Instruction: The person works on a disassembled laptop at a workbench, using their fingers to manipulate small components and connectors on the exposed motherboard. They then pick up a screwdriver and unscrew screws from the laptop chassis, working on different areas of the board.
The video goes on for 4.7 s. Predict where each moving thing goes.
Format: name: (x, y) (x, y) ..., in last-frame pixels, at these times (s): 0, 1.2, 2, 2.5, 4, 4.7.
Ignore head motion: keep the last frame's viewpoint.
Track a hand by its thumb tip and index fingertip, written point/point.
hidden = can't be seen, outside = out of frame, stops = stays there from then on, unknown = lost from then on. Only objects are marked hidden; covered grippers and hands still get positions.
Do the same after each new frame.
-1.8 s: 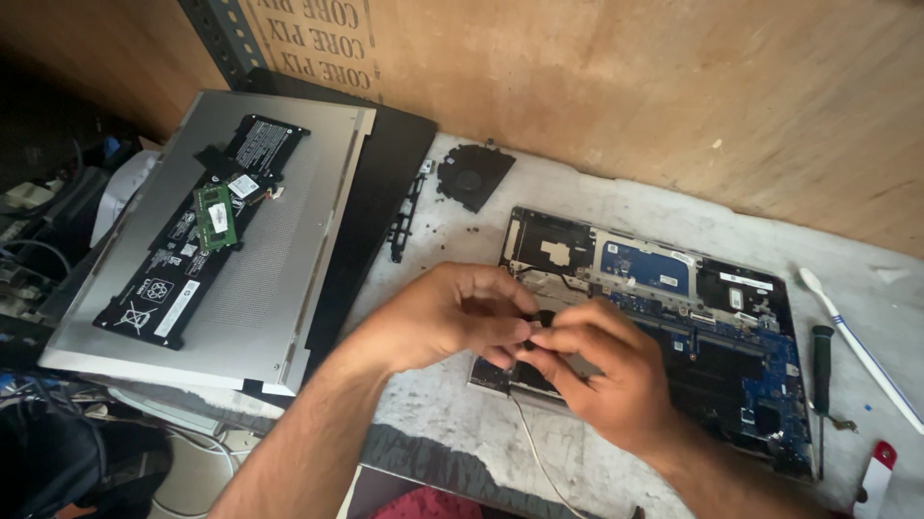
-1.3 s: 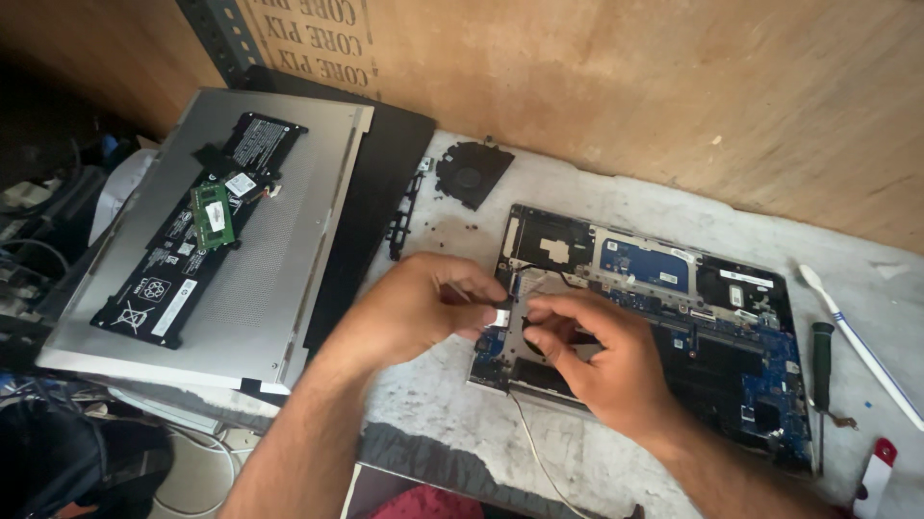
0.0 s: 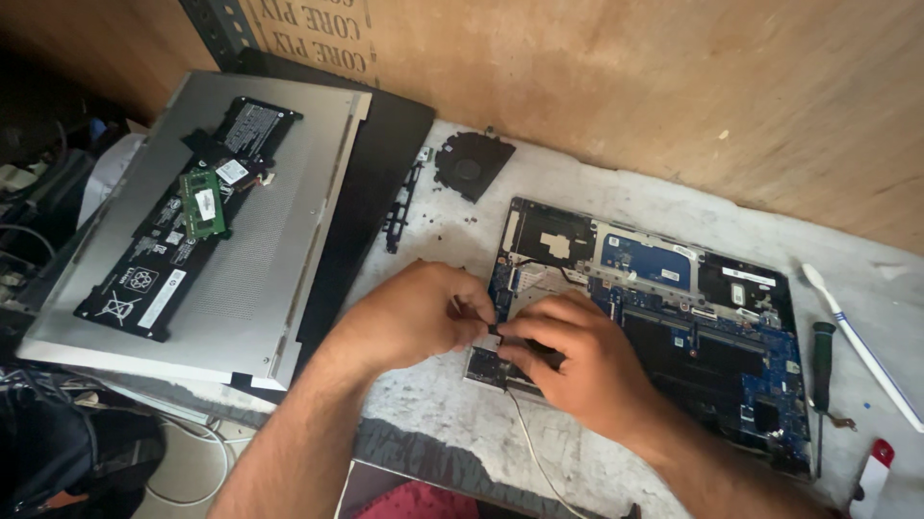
left hand: (481, 335)/(485, 324) (483, 336)/(478, 323) (490, 341)/(482, 324) (484, 337)/(480, 329) (420, 255)/(433, 252) (413, 267)/(422, 259)
right hand: (505, 359)/(507, 334) (518, 369)/(507, 346) (529, 378)/(512, 352) (528, 379)/(516, 358) (520, 384)/(509, 344) (519, 384)/(510, 344)

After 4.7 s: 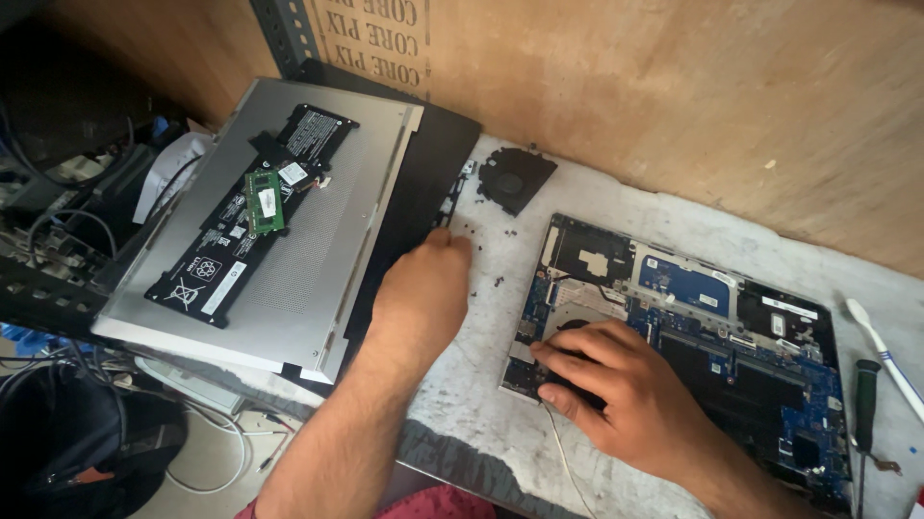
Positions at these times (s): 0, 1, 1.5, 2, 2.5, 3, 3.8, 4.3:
left hand: (445, 275)/(454, 267) (452, 276)/(459, 271) (448, 284)/(456, 282) (450, 285)/(462, 281) (459, 288)/(465, 290) (472, 298)/(465, 289) (450, 254)/(462, 243) (470, 221)/(469, 223)
right hand: (546, 399)/(539, 358) (545, 397)/(538, 357) (544, 398)/(535, 357) (546, 398)/(537, 358) (547, 397)/(538, 357) (545, 396)/(537, 356) (542, 394)/(535, 355) (592, 319)/(593, 300)

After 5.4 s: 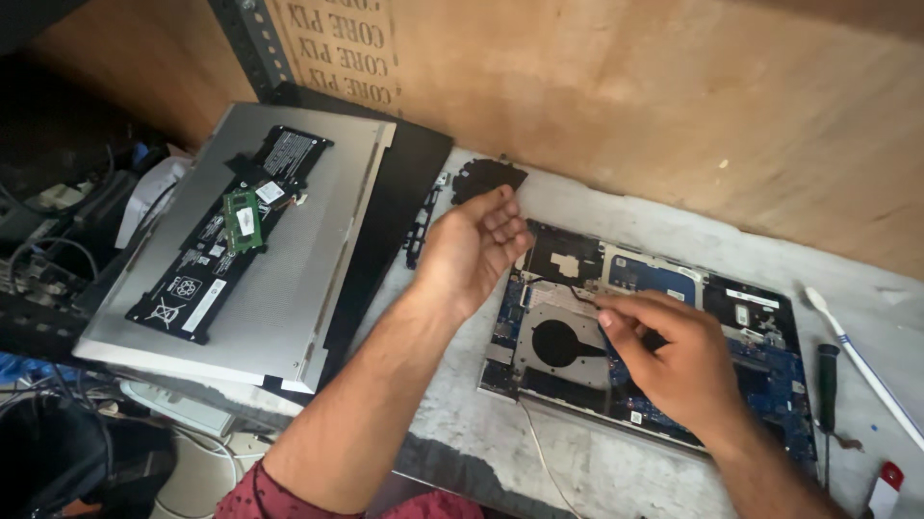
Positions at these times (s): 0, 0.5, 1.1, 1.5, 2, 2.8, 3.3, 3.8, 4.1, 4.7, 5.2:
dark green-handled screwdriver: (827, 408) (827, 408) (827, 408) (830, 397) (887, 280) hidden hidden (842, 296) hidden hidden hidden
tiny screw: hidden hidden hidden hidden hidden (595, 283) (634, 298) (630, 303) (638, 298) stops
left hand: (497, 189)/(508, 194) (421, 150)/(431, 159) (582, 322)/(587, 315) (582, 301)/(578, 301) (565, 275)/(569, 277) (583, 278)/(584, 280) (622, 303)/(613, 304) (616, 303)/(608, 304) (624, 298)/(621, 302) (626, 288)/(626, 297) (629, 293)/(630, 301)
right hand: (604, 320)/(601, 301) (706, 273)/(715, 264) (828, 333)/(839, 324) (824, 375)/(826, 360) (919, 267)/outside (793, 312)/(836, 303) (849, 311)/(884, 286) (886, 337)/(911, 306) (886, 330)/(904, 308) (807, 337)/(857, 337) (773, 328)/(858, 321)

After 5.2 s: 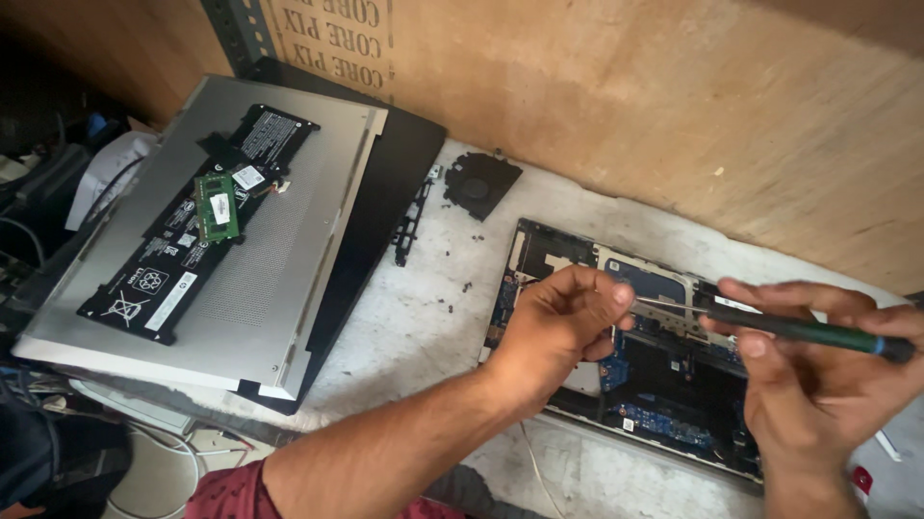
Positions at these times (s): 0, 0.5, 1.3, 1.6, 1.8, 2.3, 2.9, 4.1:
dark green-handled screwdriver: (780, 326) (788, 322) (829, 306) (902, 311) (905, 320) (816, 327) (840, 329) (755, 355)
tiny screw: (634, 298) (644, 307) (697, 287) (741, 305) (721, 322) (689, 357) (696, 348) (684, 378)
left hand: (620, 295)/(619, 302) (633, 304)/(620, 319) (609, 287)/(623, 318) (581, 321)/(592, 299) (570, 297)/(583, 289) (563, 330)/(609, 296) (554, 292)/(561, 283) (594, 405)/(614, 377)
right hand: (757, 332)/(839, 328) (764, 325)/(854, 309) (828, 309)/(828, 314) (891, 312)/(889, 318) (901, 316)/outside (828, 321)/(887, 286) (839, 320)/outside (734, 360)/(807, 306)

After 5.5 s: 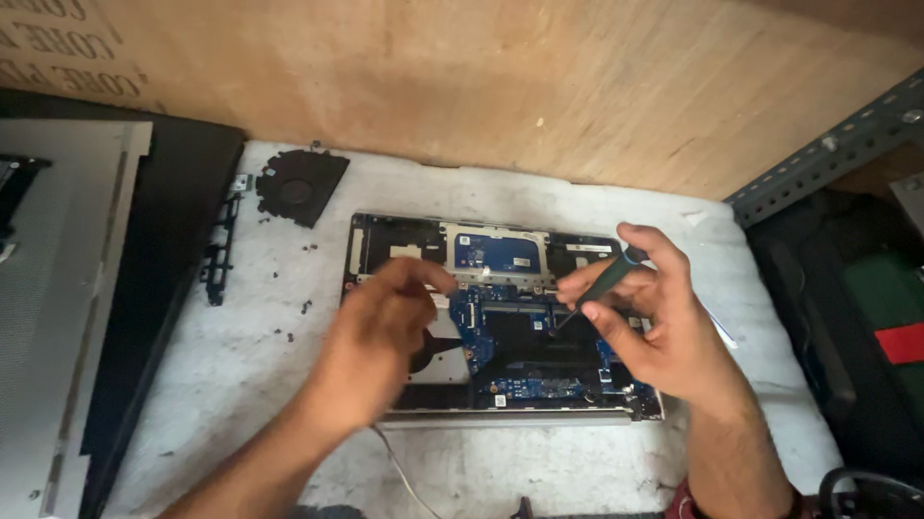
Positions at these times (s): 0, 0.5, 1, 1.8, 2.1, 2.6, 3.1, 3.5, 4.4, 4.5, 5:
dark green-handled screwdriver: (599, 287) (614, 279) (618, 269) (625, 270) (622, 276) (604, 285) (608, 276) (606, 277) (592, 290) (591, 291) (701, 245)
left hand: (415, 305)/(443, 296) (420, 262)/(422, 254) (477, 291)/(476, 298) (436, 267)/(458, 271) (476, 313)/(485, 305) (477, 309)/(477, 310) (449, 298)/(476, 307) (460, 283)/(476, 272) (441, 292)/(457, 295) (437, 292)/(455, 288) (421, 284)/(432, 284)
right hand: (589, 315)/(623, 239) (589, 297)/(640, 226) (608, 282)/(645, 213) (618, 285)/(655, 219) (609, 287)/(655, 226) (593, 297)/(632, 243) (589, 292)/(638, 223) (600, 299)/(628, 226) (585, 314)/(617, 242) (578, 316)/(615, 247) (668, 258)/(786, 208)

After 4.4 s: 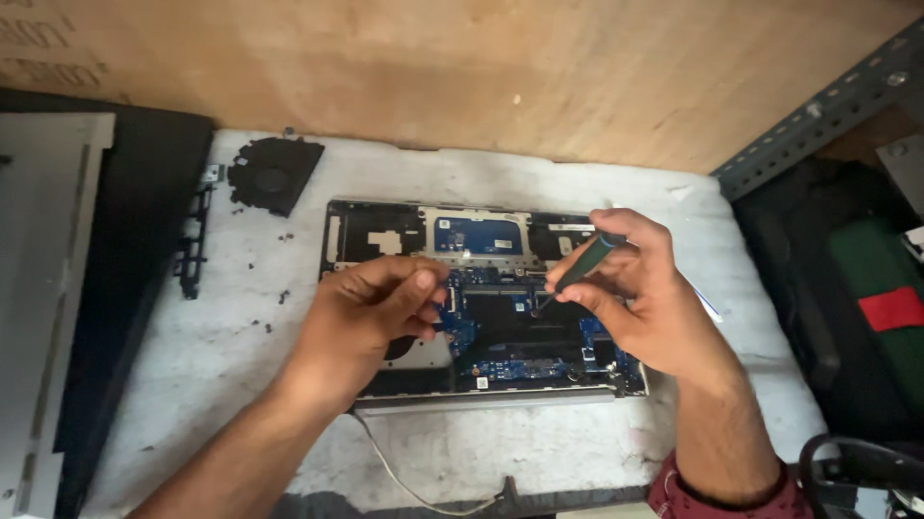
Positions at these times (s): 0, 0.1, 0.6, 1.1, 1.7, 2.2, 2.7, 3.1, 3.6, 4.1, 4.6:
dark green-handled screwdriver: (577, 270) (577, 271) (685, 220) (746, 213) (675, 239) (634, 291) (620, 305) (617, 300) (604, 306) (610, 294) (647, 280)
tiny screw: hidden hidden hidden (595, 230) (543, 268) (477, 299) (472, 300) (477, 293) (469, 278) (478, 291) (512, 320)
left hand: (424, 277)/(442, 280) (421, 278)/(440, 273) (404, 270)/(416, 270) (398, 269)/(411, 263) (417, 276)/(434, 276) (437, 286)/(454, 295) (448, 298)/(464, 303) (457, 289)/(471, 293) (449, 277)/(466, 283) (453, 281)/(472, 273) (437, 289)/(439, 276)
right hand: (572, 294)/(601, 220) (565, 296)/(599, 225) (653, 234)/(770, 178) (716, 223)/(865, 187) (652, 250)/(785, 185) (616, 295)/(738, 245) (594, 309)/(714, 267) (592, 302)/(681, 276) (590, 311)/(681, 295) (596, 301)/(683, 266) (638, 275)/(746, 241)

